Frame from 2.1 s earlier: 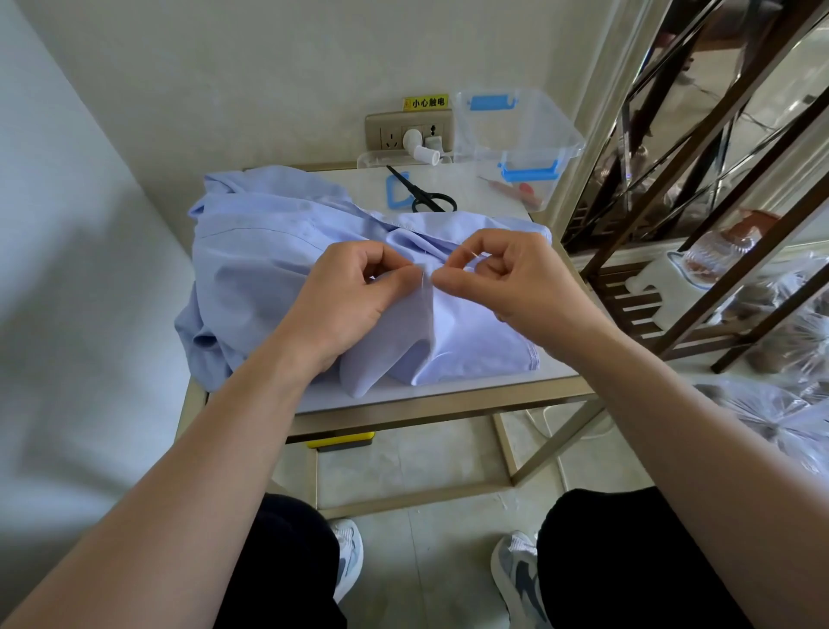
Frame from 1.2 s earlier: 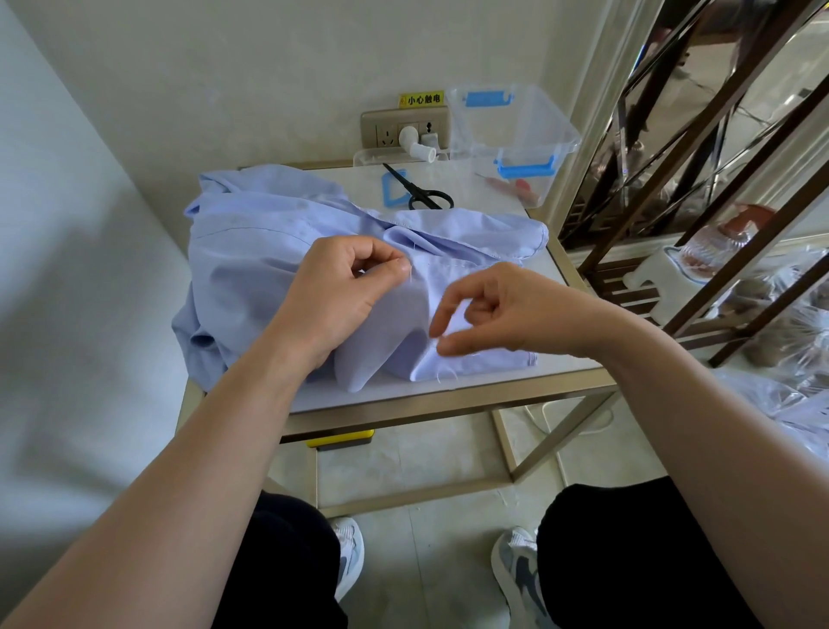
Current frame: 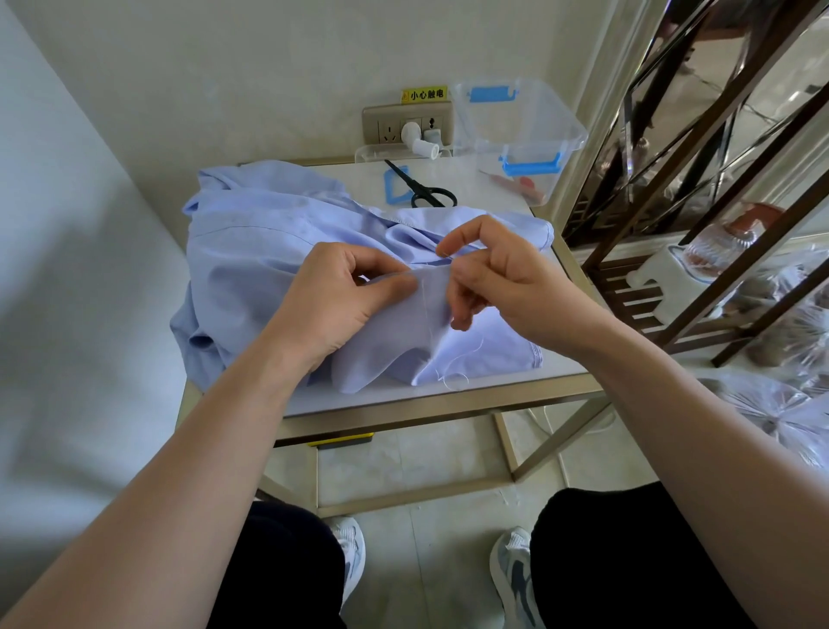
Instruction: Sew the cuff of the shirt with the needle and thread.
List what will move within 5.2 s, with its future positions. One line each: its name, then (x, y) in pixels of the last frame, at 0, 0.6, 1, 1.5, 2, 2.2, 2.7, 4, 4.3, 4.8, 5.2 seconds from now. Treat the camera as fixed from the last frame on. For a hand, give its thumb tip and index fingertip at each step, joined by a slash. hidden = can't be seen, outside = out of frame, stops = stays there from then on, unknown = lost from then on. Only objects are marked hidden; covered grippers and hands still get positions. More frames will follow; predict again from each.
sewing needle with white thread: (449, 262) (436, 278) (435, 283) (434, 294) (431, 285) (431, 284) (434, 287) (431, 285) (427, 280) (426, 290) (428, 283)
left hand: (412, 276)/(418, 282) (414, 274)/(423, 277) (414, 278)/(423, 280) (412, 284)/(425, 289) (414, 281)/(412, 291) (409, 277)/(419, 283) (418, 294)/(426, 296) (424, 291)/(430, 299) (430, 282)/(431, 293) (432, 286)/(432, 301) (431, 275)/(429, 295)
right hand: (460, 266)/(443, 266) (458, 280)/(431, 282) (457, 283)/(431, 287) (460, 299)/(422, 283) (450, 287)/(445, 295) (450, 284)/(442, 290) (449, 290)/(446, 300) (446, 282)/(442, 276) (438, 274)/(438, 261) (430, 285)/(432, 284) (433, 279)/(440, 282)

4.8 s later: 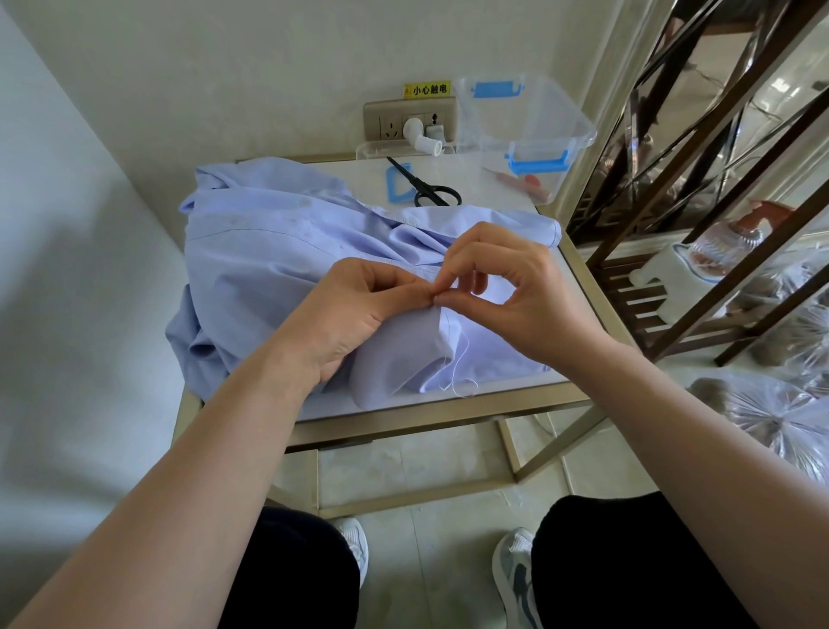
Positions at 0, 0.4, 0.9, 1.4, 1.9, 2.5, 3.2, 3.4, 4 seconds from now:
sewing needle with white thread: (433, 294) (435, 287) (471, 362) (471, 254) (444, 340) (447, 286) (477, 261) (477, 269) (478, 258)
left hand: (439, 290)/(440, 306) (438, 279)/(436, 300) (410, 262)/(417, 274) (413, 259)/(420, 274) (410, 261)/(415, 277) (414, 262)/(416, 279) (380, 311)/(404, 298) (354, 344)/(390, 320) (318, 360)/(332, 327)
right hand: (437, 289)/(439, 288) (440, 283)/(447, 286) (466, 372)/(466, 373) (426, 282)/(442, 280) (439, 394)/(444, 391) (423, 329)/(435, 331) (445, 275)/(462, 287) (442, 277)/(458, 290) (438, 262)/(457, 278)

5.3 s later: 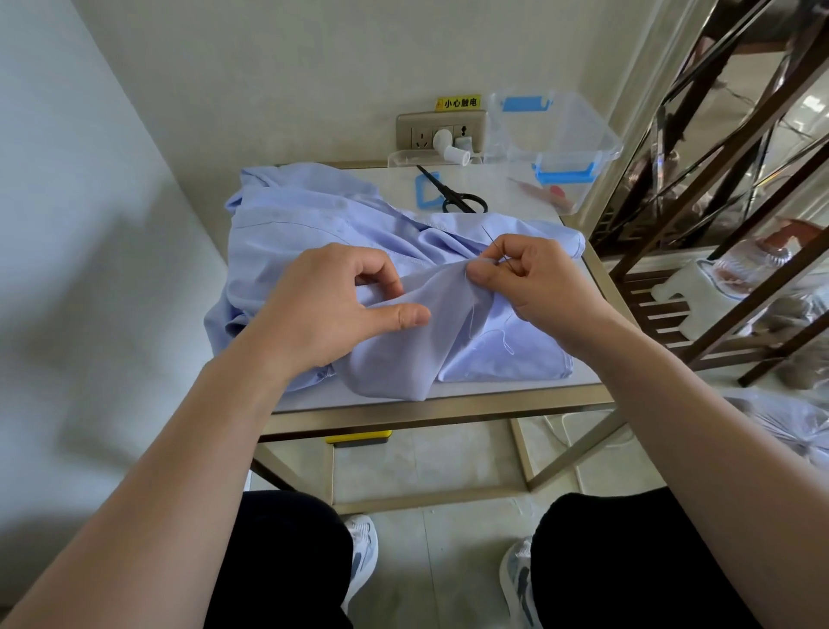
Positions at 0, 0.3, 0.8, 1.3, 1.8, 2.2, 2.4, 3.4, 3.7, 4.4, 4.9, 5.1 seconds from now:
sewing needle with white thread: (497, 250) (497, 264) (500, 260) (498, 258) (500, 263) (500, 262) (499, 265) (472, 286) (471, 288) (460, 302) stops
left hand: (434, 310)/(397, 306) (401, 285)/(399, 292) (429, 287)/(433, 265) (421, 274)/(409, 289) (410, 269)/(434, 275) (435, 254)/(439, 280) (449, 282)/(445, 292) (442, 276)/(449, 272) (442, 277)/(450, 273) (438, 294)/(447, 295) (440, 290)/(443, 296) (439, 288)/(439, 297)
right hand: (472, 265)/(483, 280) (466, 277)/(480, 292) (467, 278)/(482, 293) (470, 280)/(482, 294) (468, 284)/(480, 296) (468, 283)/(483, 298) (467, 285)/(482, 299) (490, 286)/(455, 283) (491, 289)/(453, 285) (489, 313)/(455, 297) (488, 304)/(451, 293) (484, 299)/(452, 297)

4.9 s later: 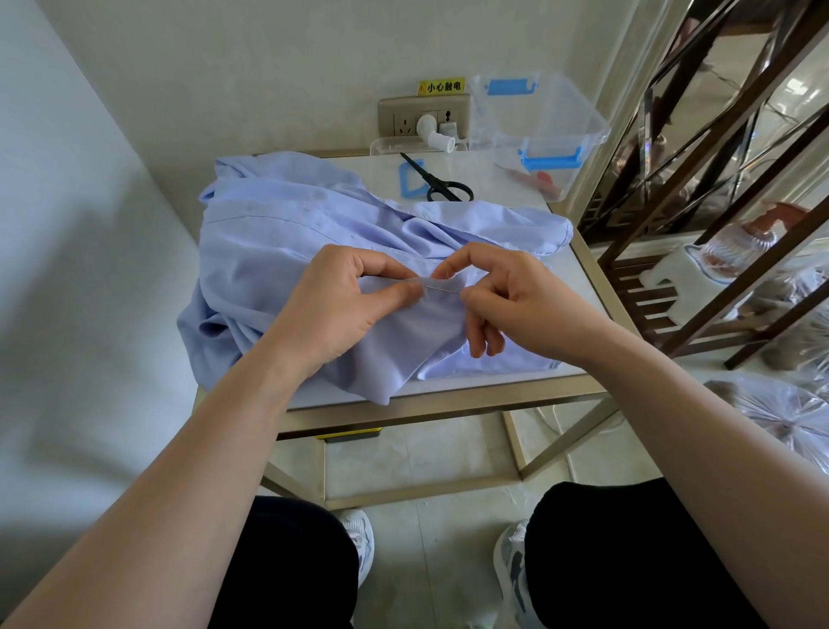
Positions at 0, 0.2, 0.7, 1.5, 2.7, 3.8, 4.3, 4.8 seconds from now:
sewing needle with white thread: (443, 289) (443, 288) (442, 288) (439, 290) (428, 274) (479, 407) (447, 262) (460, 272)
left hand: (423, 282)/(427, 289) (422, 281)/(423, 291) (417, 285)/(428, 290) (425, 294)/(431, 298) (430, 274)/(432, 283) (410, 257)/(412, 262) (423, 261)/(426, 270) (415, 259)/(418, 267)
right hand: (473, 296)/(435, 286) (469, 291)/(436, 290) (465, 286)/(446, 292) (458, 291)/(448, 295) (447, 267)/(445, 247) (482, 415)/(484, 423) (421, 280)/(442, 284) (434, 312)/(452, 311)

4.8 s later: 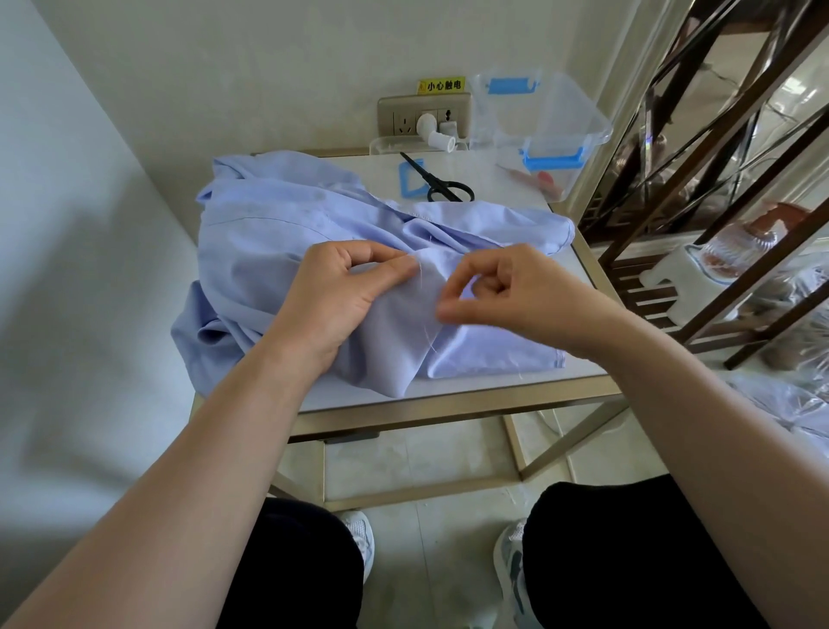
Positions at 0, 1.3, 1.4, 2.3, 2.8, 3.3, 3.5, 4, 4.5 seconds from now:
sewing needle with white thread: (462, 275) (471, 255) (470, 255) (476, 256) (476, 258) (474, 256) (470, 255) (475, 257) (451, 280)
left hand: (416, 262)/(419, 269) (411, 300)/(386, 302) (418, 294)/(397, 300) (407, 305)/(408, 277) (408, 311)/(410, 283) (403, 288)/(415, 284) (403, 275)/(412, 281) (421, 273)/(431, 276) (414, 268)/(429, 271)
right hand: (435, 315)/(453, 314) (441, 282)/(464, 290) (441, 281)/(463, 291) (448, 289)/(474, 297) (448, 293)/(474, 298) (448, 289)/(475, 296) (445, 291)/(474, 298) (456, 278)/(456, 277) (470, 277)/(450, 278)

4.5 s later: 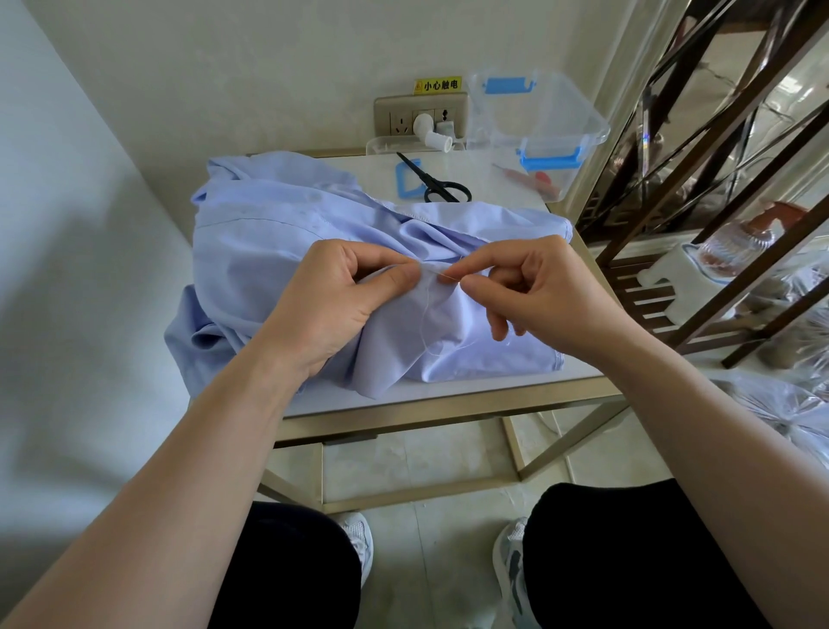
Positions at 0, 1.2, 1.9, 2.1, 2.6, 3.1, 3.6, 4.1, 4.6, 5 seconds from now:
sewing needle with white thread: (448, 281) (440, 299) (442, 290) (444, 288) (431, 293) (433, 276) (424, 277) (465, 445) (439, 271) (433, 342)
left hand: (411, 270)/(426, 273) (423, 293)/(424, 297) (416, 286)/(429, 293) (419, 287)/(430, 296) (431, 291)/(435, 298) (419, 279)/(428, 291) (428, 276)/(428, 297) (392, 257)/(399, 268) (403, 261)/(406, 272) (397, 263)/(400, 274)
right hand: (468, 278)/(447, 279) (457, 306)/(452, 309) (460, 287)/(451, 295) (461, 284)/(448, 293) (448, 290)/(452, 299) (456, 273)/(445, 261) (432, 274)/(430, 274) (472, 441)/(476, 449) (403, 291)/(432, 290) (429, 396)/(444, 386)

